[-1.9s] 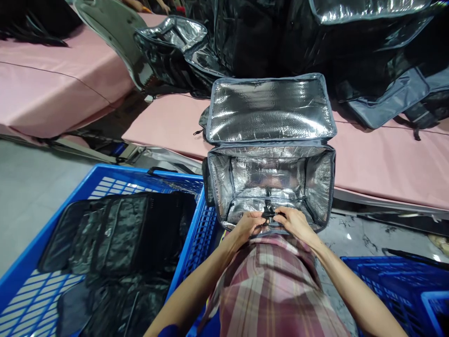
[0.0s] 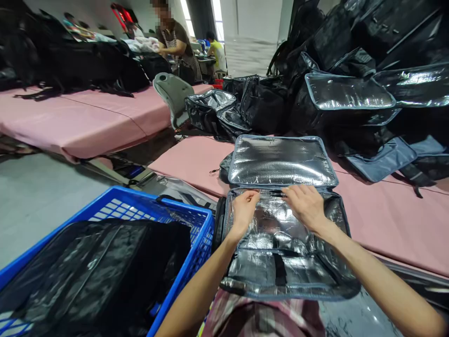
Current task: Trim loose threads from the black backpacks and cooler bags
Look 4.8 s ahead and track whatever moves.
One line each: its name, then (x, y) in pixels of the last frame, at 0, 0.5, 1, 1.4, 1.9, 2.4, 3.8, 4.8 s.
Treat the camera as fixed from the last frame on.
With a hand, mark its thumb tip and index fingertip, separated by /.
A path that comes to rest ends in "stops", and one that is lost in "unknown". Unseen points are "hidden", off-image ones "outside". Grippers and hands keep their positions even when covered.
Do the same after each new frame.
small black thread snips: (279, 193) (277, 190) (275, 186) (277, 193) (277, 195) (278, 192) (269, 190) (278, 191)
left hand: (258, 195)/(259, 197) (257, 197)/(259, 200) (258, 196)/(259, 200) (253, 194)/(258, 195) (257, 187)/(257, 194) (256, 190)/(259, 194) (255, 187)/(259, 188) (265, 189)/(265, 190)
right hand: (286, 196)/(284, 192) (275, 189)/(269, 188) (277, 186)/(277, 185) (282, 194)/(282, 193) (283, 196)/(282, 196) (281, 195)/(280, 193) (276, 191)/(277, 194) (282, 192)/(283, 194)

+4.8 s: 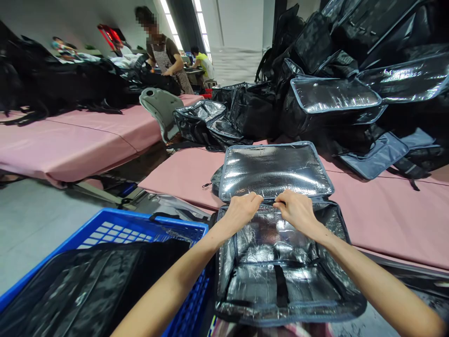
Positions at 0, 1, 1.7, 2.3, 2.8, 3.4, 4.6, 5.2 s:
small black thread snips: (272, 201) (301, 194) (294, 197) (287, 196) (284, 193) (300, 194) (310, 203) (306, 202)
left hand: (258, 201)/(258, 201) (281, 203)/(277, 206) (282, 206)/(283, 203) (274, 196)/(273, 201) (275, 195)/(275, 200) (289, 203)/(285, 202) (283, 205)/(288, 206) (289, 199)/(288, 203)
right hand: (277, 202)/(277, 204) (305, 196)/(303, 192) (305, 195)/(298, 196) (298, 194)/(292, 195) (292, 191)/(290, 192) (312, 193)/(305, 194) (328, 202)/(314, 202) (322, 202)/(310, 203)

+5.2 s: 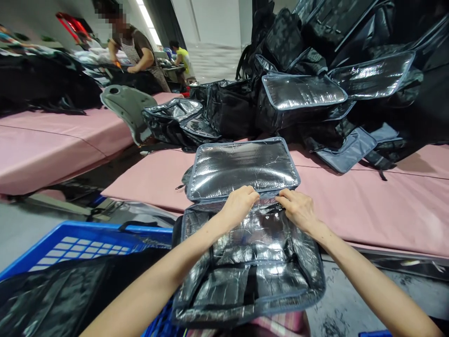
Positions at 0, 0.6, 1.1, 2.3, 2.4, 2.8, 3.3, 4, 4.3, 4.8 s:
foil-lined black cooler bag: (249, 232) (250, 230) (250, 230) (248, 231) (247, 231) (249, 240) (260, 260) (263, 258) (263, 259) (259, 257)
small black thread snips: (274, 199) (276, 194) (268, 196) (270, 191) (265, 187) (258, 192) (289, 214) (278, 240) (264, 224) (291, 218)
left hand: (256, 198)/(257, 201) (252, 197)/(253, 201) (252, 196)/(252, 198) (224, 193)/(230, 209) (222, 194)/(226, 197) (225, 200)/(228, 200) (245, 217)/(248, 220) (246, 213)/(249, 216) stops
right hand: (288, 199)/(278, 200) (279, 197)/(280, 192) (273, 197)/(276, 199) (261, 193)/(263, 185) (264, 189)/(262, 183) (270, 194)/(259, 195) (284, 219)/(281, 222) (274, 234)/(271, 241) (274, 219)/(267, 222) (290, 230)/(283, 229)

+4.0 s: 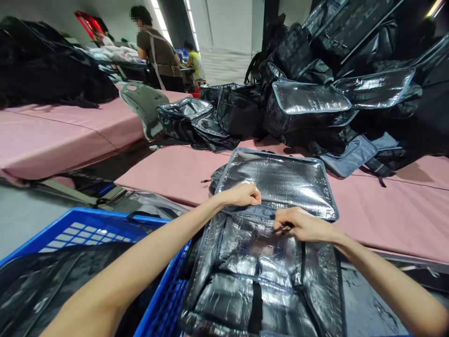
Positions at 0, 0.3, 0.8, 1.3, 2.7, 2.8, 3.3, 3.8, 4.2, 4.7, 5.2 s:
small black thread snips: (283, 227) (270, 214) (296, 209) (289, 204) (287, 208) (289, 208) (285, 214) (287, 213) (287, 215) (283, 208) (272, 200)
left hand: (255, 203)/(257, 207) (255, 203)/(258, 206) (254, 202)/(257, 206) (272, 211)/(281, 213) (267, 221)/(270, 229) (265, 220)/(268, 228) (270, 205)/(271, 214) (267, 210)/(266, 217) (270, 211)/(268, 217) (257, 204)/(256, 205) (258, 201)/(257, 205)
right hand: (280, 222)/(277, 228) (280, 210)/(274, 213) (295, 219)/(289, 218) (291, 209)/(293, 213) (295, 205)/(292, 207) (296, 207)/(294, 207) (292, 213)/(290, 212) (293, 213)/(292, 212) (295, 215)/(293, 214) (290, 208)/(288, 204) (280, 199)/(276, 198)

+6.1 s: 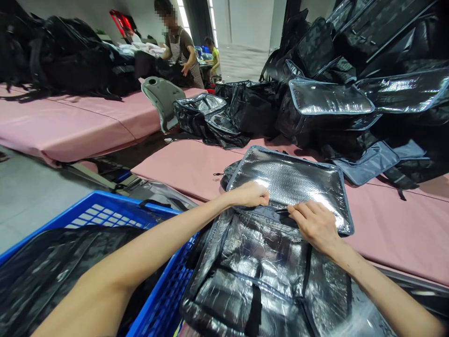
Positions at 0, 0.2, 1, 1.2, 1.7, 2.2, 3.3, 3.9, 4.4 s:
small black thread snips: (283, 211) (284, 208) (281, 213) (288, 214) (270, 212) (271, 212) (268, 211) (251, 206) (268, 207)
left hand: (264, 202)/(263, 207) (268, 202)/(265, 206) (271, 211)/(271, 218) (262, 223)/(257, 236) (243, 216)/(251, 213) (252, 208)/(251, 210) (248, 206)/(242, 209) (243, 204)/(244, 210) (245, 191)/(238, 196)
right hand: (294, 211)/(290, 209) (294, 209)/(289, 206) (294, 212)/(286, 211) (295, 212)/(292, 211) (276, 211)/(275, 212) (277, 212)/(276, 212) (275, 211)/(274, 210) (257, 205)/(257, 205) (275, 206)/(273, 203)

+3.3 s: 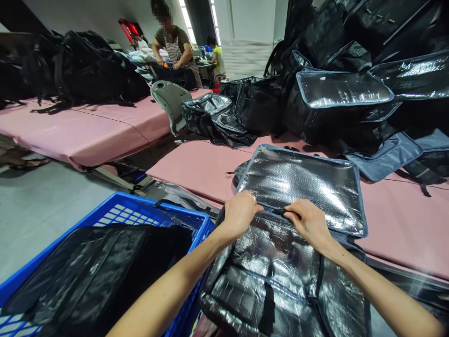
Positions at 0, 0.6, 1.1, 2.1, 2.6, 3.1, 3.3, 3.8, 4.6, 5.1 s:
foil-lined black cooler bag: (290, 247) (289, 249) (289, 248) (293, 245) (290, 244) (291, 244) (290, 244) (290, 241) (291, 248) (289, 259)
small black thread snips: (280, 212) (262, 206) (280, 207) (279, 206) (292, 193) (263, 205) (285, 195) (298, 217) (347, 232) (304, 253)
left hand: (259, 206)/(252, 209) (254, 204)/(255, 210) (255, 191)/(249, 196) (255, 199)/(257, 200) (252, 199)/(255, 200) (255, 201)/(256, 202) (255, 201)/(257, 201) (261, 193)/(261, 199) (288, 205)/(290, 209) (276, 228)/(275, 229)
right hand: (287, 211)/(286, 211) (268, 205)/(268, 205) (287, 206)/(284, 203) (289, 203)/(275, 202) (288, 199)/(285, 200) (273, 200)/(263, 201) (281, 200)/(278, 203) (313, 215)/(297, 210) (351, 226)/(339, 225) (311, 237)/(304, 236)

